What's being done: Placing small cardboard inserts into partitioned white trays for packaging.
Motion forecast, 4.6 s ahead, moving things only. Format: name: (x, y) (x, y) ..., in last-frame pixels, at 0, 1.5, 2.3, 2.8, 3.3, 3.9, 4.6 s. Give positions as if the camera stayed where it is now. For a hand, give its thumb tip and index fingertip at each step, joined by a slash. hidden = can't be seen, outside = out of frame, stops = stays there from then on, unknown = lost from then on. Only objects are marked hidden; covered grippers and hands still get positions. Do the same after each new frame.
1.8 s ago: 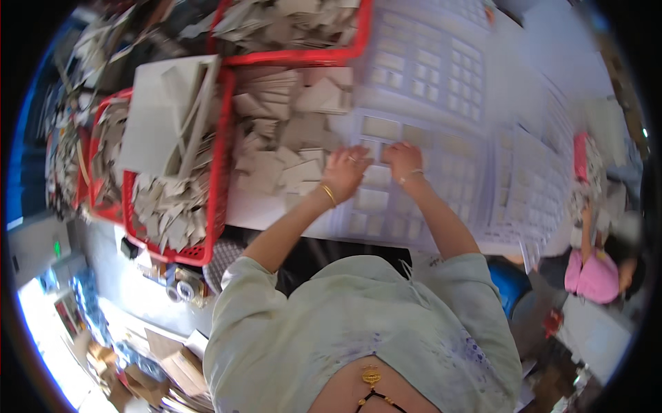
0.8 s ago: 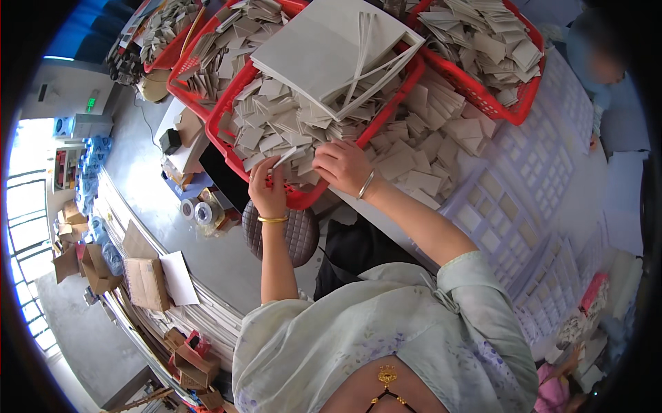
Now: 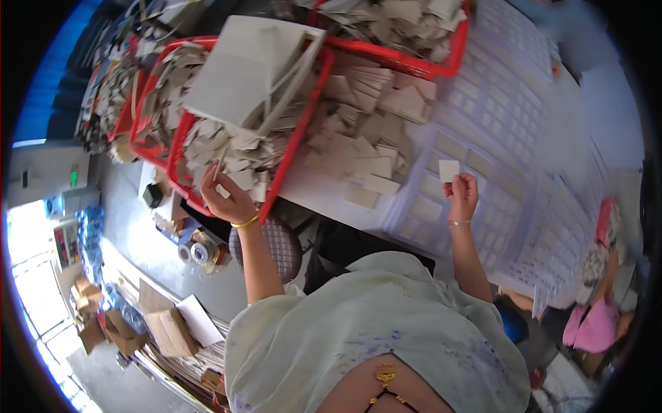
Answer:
small square cardboard insert: (449, 170) (472, 184) stops
small square cardboard insert: (218, 168) (463, 177) stops
rectangular cardboard insert: (381, 185) (381, 185) (367, 193) (356, 202) (455, 191) (432, 189) (426, 184)
rectangular cardboard insert: (362, 195) (362, 195) hidden hidden (426, 209) stops
left hand: (221, 172)/(216, 167) (442, 185)/(451, 184) (358, 206)/(359, 194) (340, 210)/(340, 196) (417, 206)/(422, 202) (406, 206)/(412, 204) (387, 212)/(396, 205)
right hand: (450, 178)/(453, 176) (471, 182)/(472, 179) (366, 215)/(375, 199) (369, 209)/(369, 201) (458, 200)/(465, 191) (444, 194)/(447, 186) (428, 190)/(428, 190)

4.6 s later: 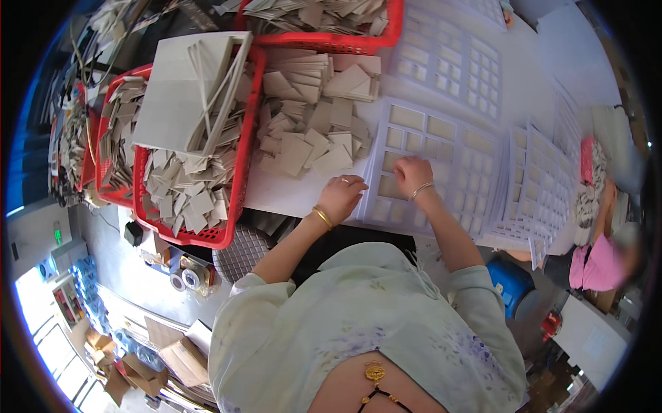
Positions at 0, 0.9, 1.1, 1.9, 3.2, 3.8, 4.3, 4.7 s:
white partitioned tray: (435, 170) (435, 170) (435, 170) (435, 170) (439, 176) (448, 175) (538, 185) (547, 180)
rectangular cardboard insert: hidden (306, 101) (327, 146) (391, 207) (382, 210) (382, 210) (382, 210) hidden
left hand: (358, 199)/(366, 190) (308, 188)/(308, 179) (314, 159)/(306, 146) (377, 202)/(378, 200) (349, 210)/(361, 186) (343, 214)/(362, 190) (343, 220)/(356, 191) (353, 220)/(360, 190)
right hand: (396, 168)/(396, 167) (319, 104)/(323, 103) (339, 155)/(343, 152) (406, 210)/(405, 204) (466, 222)/(477, 217) (485, 233)/(484, 228) (567, 244)/(565, 235) (524, 149)/(532, 147)

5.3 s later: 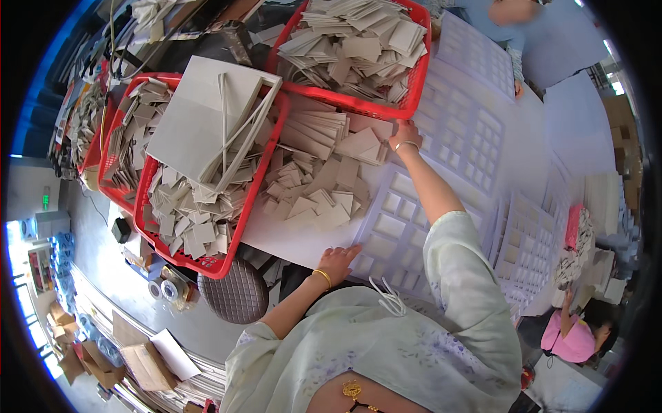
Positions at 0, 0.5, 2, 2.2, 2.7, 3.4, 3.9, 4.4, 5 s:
long cardboard insert: (372, 127) (376, 126) (464, 219) (464, 217) (462, 216) (471, 218) stops
rectangular cardboard insert: hidden hidden hidden hidden hidden hidden (351, 88) (382, 92) (435, 161)
left hand: (349, 270)/(358, 245) (346, 270)/(358, 247) (334, 266)/(351, 243) (334, 267)/(350, 243) unknown
right hand: (391, 136)/(396, 119) (393, 133)/(399, 129) (474, 218)/(476, 216) (475, 219)/(477, 217) (473, 223)/(479, 218) (471, 176)/(475, 168) (356, 95)/(359, 93) (397, 92)/(403, 92) (453, 173)/(454, 167)

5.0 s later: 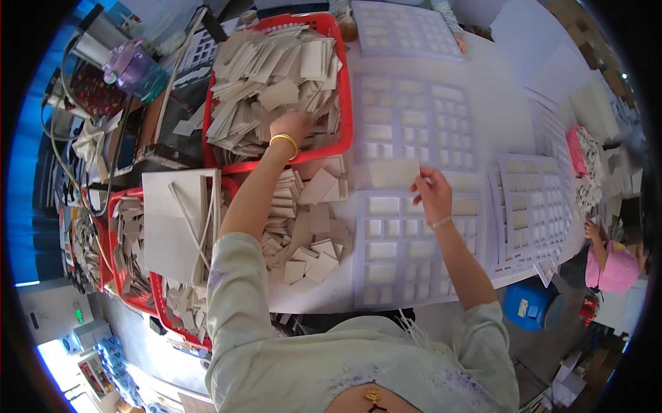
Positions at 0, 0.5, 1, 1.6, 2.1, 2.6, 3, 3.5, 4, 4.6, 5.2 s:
rectangular cardboard insert: (394, 173) (438, 249) (413, 205) stops
rectangular cardboard insert: hidden hidden (350, 129) (385, 207) stops
left hand: (309, 124)/(306, 121) (302, 126)/(300, 126) (328, 136)/(328, 133) (370, 212)/(371, 211) (373, 214)/(374, 212) (357, 216)/(360, 211) (356, 221)/(363, 211) (362, 229)/(371, 218) (300, 292)/(299, 288) (233, 314)/(217, 313) (218, 325)/(216, 327)
right hand: (418, 178)/(416, 171) (454, 257)/(454, 253) (429, 207)/(432, 206) (425, 207)/(427, 207) (413, 206)/(415, 202) (397, 213)/(395, 209) (405, 214)/(402, 209) (390, 217)/(386, 210) (374, 211)/(366, 201) (245, 319)/(237, 302) (245, 314)/(242, 303)

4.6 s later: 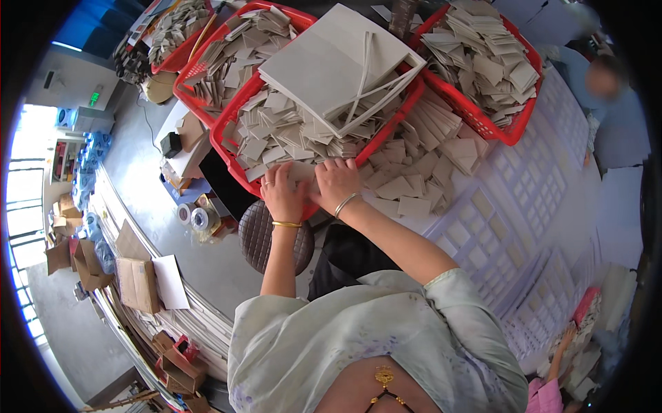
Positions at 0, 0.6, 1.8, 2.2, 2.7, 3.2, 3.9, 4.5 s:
small square cardboard insert: hidden (282, 176) (445, 218) (461, 210) (459, 210) (467, 212) stops
small square cardboard insert: hidden hidden (472, 230) (487, 239) (470, 222) (469, 222) (475, 223) (475, 223)
left hand: (303, 180)/(290, 166) (278, 177)/(273, 178) (429, 213)/(433, 206) (461, 199)/(463, 198) (458, 200)/(458, 200) (449, 216)/(456, 216) (273, 170)/(262, 161) (275, 169)/(271, 165)
right hand: (311, 193)/(321, 172) (313, 189)/(321, 178) (470, 234)/(474, 231) (490, 242)/(492, 240) (473, 221)/(475, 216) (467, 226)/(468, 224) (369, 184)/(372, 176) (314, 176)/(310, 156)

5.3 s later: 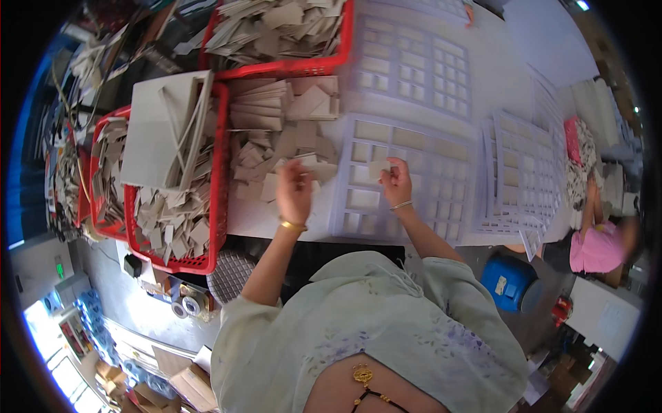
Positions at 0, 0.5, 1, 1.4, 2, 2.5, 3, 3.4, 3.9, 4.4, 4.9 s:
small square cardboard insert: (319, 172) (395, 158) stops
small square cardboard insert: (380, 170) (432, 162) (415, 162) stops
rectangular cardboard insert: (308, 103) (308, 103) (308, 103) (308, 103) (308, 103) (317, 101) (376, 177) (367, 176) stops
rectangular cardboard insert: hidden (303, 187) (303, 187) (303, 187) (303, 187) (307, 190) (327, 195) (353, 200) (359, 204) (363, 200) (360, 198)
left hand: (306, 175)/(299, 165) (391, 150)/(392, 149) (387, 163)/(394, 161) (373, 193)/(382, 190) (297, 199)/(293, 189) (305, 196)/(302, 187) (320, 202)/(318, 193) (338, 206)/(343, 197) (345, 205)/(347, 191) (337, 213)/(339, 198) (341, 218)/(349, 208)
right hand: (381, 172)/(385, 160) (433, 162)/(437, 157) (417, 158)/(415, 154) (415, 165)/(413, 161) (339, 131)/(343, 117) (332, 99)/(339, 88) (388, 175)/(395, 171) (377, 177)/(386, 172) (370, 201)/(374, 193) (373, 198)/(378, 194) (375, 202)/(377, 200)

